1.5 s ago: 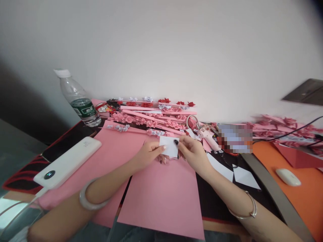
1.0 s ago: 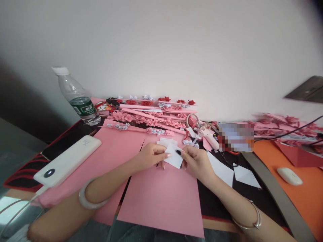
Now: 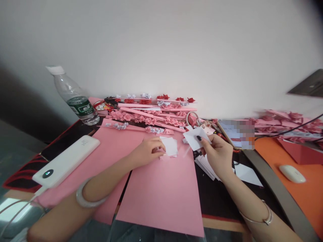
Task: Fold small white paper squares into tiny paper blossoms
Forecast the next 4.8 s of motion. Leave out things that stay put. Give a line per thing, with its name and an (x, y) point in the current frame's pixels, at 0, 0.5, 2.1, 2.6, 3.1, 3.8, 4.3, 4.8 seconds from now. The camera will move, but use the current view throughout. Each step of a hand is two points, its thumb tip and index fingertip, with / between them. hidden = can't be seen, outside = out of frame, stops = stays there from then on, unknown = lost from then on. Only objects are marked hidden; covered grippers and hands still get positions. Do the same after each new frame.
small white paper square: (196, 138) (178, 159) (225, 124) (178, 153) (176, 154) (174, 161) (173, 168) (172, 168)
left hand: (165, 153)/(165, 153) (165, 148)/(160, 152) (166, 146)/(168, 153) (172, 157)/(166, 154) (172, 156)/(169, 163) (173, 155)/(170, 169) (176, 167)/(169, 169) (176, 171)/(167, 168)
right hand: (201, 138)/(205, 149) (183, 154)/(182, 157) (229, 125)/(225, 129) (186, 147)/(187, 159) (184, 151)/(182, 153) (172, 169)/(180, 172) (175, 170)/(172, 175) (175, 169)/(171, 174)

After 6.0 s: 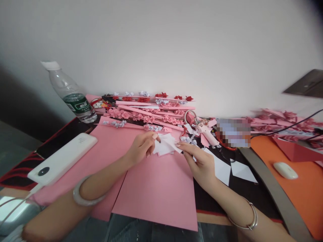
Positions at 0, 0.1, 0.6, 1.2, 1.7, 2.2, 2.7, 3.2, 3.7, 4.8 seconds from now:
small white paper square: (171, 143) (170, 145) (171, 152) (171, 156) (172, 153) (172, 152) (174, 156) (171, 153) stops
left hand: (156, 135)/(159, 142) (160, 139)/(165, 142) (167, 150)/(171, 151) (167, 151)/(167, 150) (168, 151)/(172, 149) (168, 154)/(173, 146) (170, 154)/(168, 161) (172, 153)/(173, 160) (172, 155)/(174, 158) (172, 156)/(173, 158)
right hand: (185, 152)/(178, 148) (184, 154)/(175, 150) (182, 151)/(176, 146) (181, 153)/(176, 153) (179, 153)/(177, 145) (180, 151)/(179, 145) (180, 150)/(179, 143) (178, 159)/(169, 143) (178, 161)/(173, 141) (173, 160)/(176, 155)

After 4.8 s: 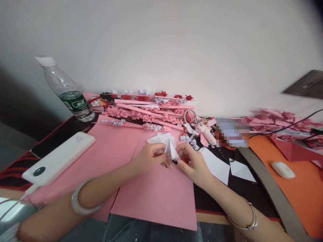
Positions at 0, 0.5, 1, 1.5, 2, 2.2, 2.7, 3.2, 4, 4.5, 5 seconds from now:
left hand: (172, 156)/(173, 157) (169, 151)/(172, 152) (166, 148)/(171, 145) (165, 148)/(169, 146) (167, 147)/(171, 140) (170, 151)/(175, 152) (171, 154)/(176, 152) (170, 155)/(178, 151) (171, 155)/(176, 155) stops
right hand: (173, 160)/(176, 154) (178, 150)/(175, 149) (180, 150)/(173, 145) (182, 152)/(176, 149) (183, 148)/(177, 143) (184, 150)/(175, 144) (180, 157)/(170, 146) (178, 158)/(168, 146) (179, 157)/(166, 148) stops

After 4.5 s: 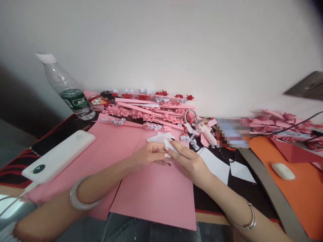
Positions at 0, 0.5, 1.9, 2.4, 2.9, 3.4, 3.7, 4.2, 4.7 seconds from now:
small white paper square: (169, 148) (169, 148) (175, 158) (172, 150) (174, 157) (177, 167) (179, 170) (174, 150) (171, 155)
left hand: (171, 156)/(175, 155) (172, 157)/(175, 155) (171, 163)/(176, 144) (169, 154)/(171, 137) (169, 164)/(175, 143) (173, 169)/(176, 145) (172, 170)/(177, 145) (169, 154)/(172, 138) (168, 153)/(173, 143)
right hand: (178, 158)/(166, 148) (178, 158)/(166, 149) (178, 153)/(187, 163) (180, 151)/(188, 160) (175, 160)/(181, 162) (175, 155)/(181, 161) (179, 149)/(187, 161) (181, 150)/(178, 148) (179, 152)/(175, 151)

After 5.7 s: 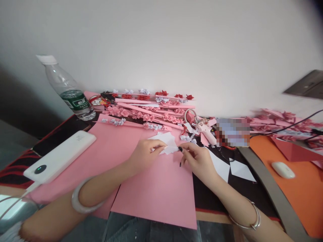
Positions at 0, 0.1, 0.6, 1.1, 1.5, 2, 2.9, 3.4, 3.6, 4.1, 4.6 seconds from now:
small white paper square: (171, 147) (171, 147) (171, 153) (175, 148) (174, 156) (175, 155) (173, 149) (171, 150) (171, 149) (172, 151) (170, 153)
left hand: (163, 147)/(167, 149) (163, 146)/(166, 148) (165, 151)/(171, 152) (167, 151)/(169, 137) (168, 161)/(172, 151) (171, 162)/(172, 153) (167, 151)/(172, 149) (168, 150)/(171, 151) (168, 148)/(171, 147) (168, 153)/(170, 145) (166, 153)/(170, 155)
right hand: (184, 149)/(178, 150) (185, 148)/(180, 148) (180, 153)/(175, 154) (186, 147)/(181, 143) (181, 149)/(177, 147) (176, 161)/(177, 142) (177, 155)/(175, 148) (178, 152)/(173, 149) (179, 151)/(174, 145) (179, 153)/(176, 145) (179, 154)/(172, 154)

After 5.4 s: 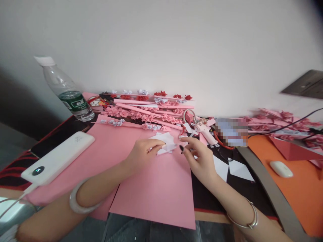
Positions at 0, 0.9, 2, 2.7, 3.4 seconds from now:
small white paper square: (169, 146) (174, 157) (172, 152) stops
left hand: (161, 147)/(166, 148) (170, 164)/(172, 150) (168, 151)/(172, 150) (168, 151)/(169, 150) (168, 152)/(172, 149)
right hand: (185, 149)/(180, 141) (181, 150)/(184, 159) (175, 152)/(173, 149) (179, 151)/(176, 150) (174, 154)/(173, 150)

